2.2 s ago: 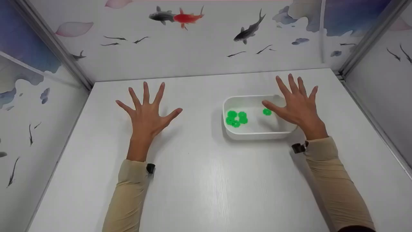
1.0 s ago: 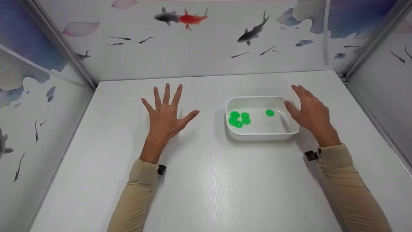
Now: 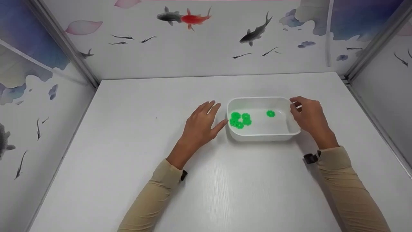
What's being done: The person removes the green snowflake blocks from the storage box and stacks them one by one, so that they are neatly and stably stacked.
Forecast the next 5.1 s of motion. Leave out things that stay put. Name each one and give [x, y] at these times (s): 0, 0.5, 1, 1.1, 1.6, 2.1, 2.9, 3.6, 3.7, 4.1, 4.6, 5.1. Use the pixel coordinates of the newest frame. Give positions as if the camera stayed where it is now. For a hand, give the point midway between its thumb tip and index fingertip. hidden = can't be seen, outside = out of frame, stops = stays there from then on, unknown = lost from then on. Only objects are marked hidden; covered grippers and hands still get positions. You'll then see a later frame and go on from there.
green snowflake block: [236, 116] [236, 116] hidden hidden hidden hidden hidden [225, 112] [222, 113] [210, 119] [206, 126] [206, 127]
left hand: [226, 113] [238, 112] [248, 117] [248, 118] [243, 120] [242, 122] [248, 117] [232, 114] [228, 115] [217, 120] [212, 125] [212, 125]

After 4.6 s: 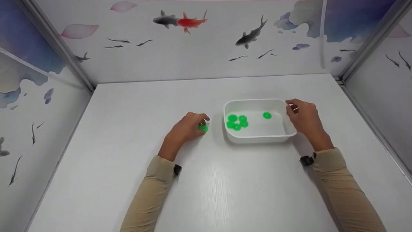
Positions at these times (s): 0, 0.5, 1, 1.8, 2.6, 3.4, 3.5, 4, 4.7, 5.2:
left hand: [210, 127] [209, 128] [209, 128] [228, 120] [242, 122] [239, 122] [239, 121] [240, 121] [241, 122] [241, 117]

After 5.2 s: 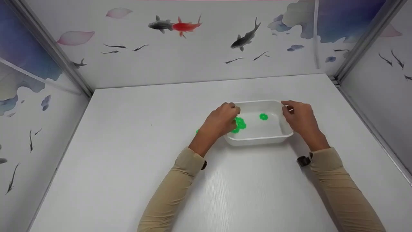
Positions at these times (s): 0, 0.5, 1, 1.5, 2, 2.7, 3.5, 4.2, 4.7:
green snowflake block: hidden [225, 118] [212, 120] [202, 124] [200, 131] stops
left hand: [238, 118] [231, 119] [218, 122] [208, 126] [205, 133] stops

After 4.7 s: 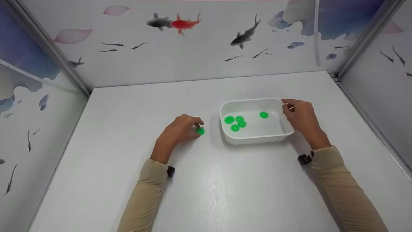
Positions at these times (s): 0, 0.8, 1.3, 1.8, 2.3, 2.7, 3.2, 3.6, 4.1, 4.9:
left hand: [204, 130] [219, 121] [239, 122] [246, 122] [248, 123] stops

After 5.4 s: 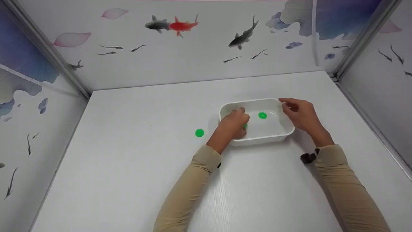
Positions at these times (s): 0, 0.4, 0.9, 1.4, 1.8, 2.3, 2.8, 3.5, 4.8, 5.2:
green snowflake block: [245, 126] [246, 124] [247, 122] [243, 120] [233, 119] [221, 118] [212, 118] [201, 125] [199, 133] [199, 133]
left hand: [246, 127] [248, 126] [252, 123] [249, 122] [240, 119] [228, 119] [218, 119] [208, 128] [204, 135] [204, 135]

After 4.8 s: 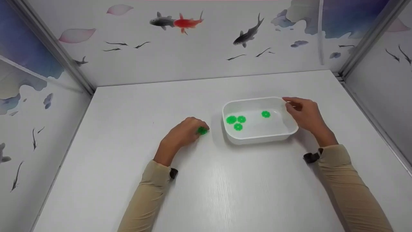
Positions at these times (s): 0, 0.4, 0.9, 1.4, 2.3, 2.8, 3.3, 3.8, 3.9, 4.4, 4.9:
left hand: [207, 132] [207, 133] [208, 131] [222, 120] [244, 118] [248, 120] [242, 126] [241, 127] [241, 127] [245, 127] [248, 124]

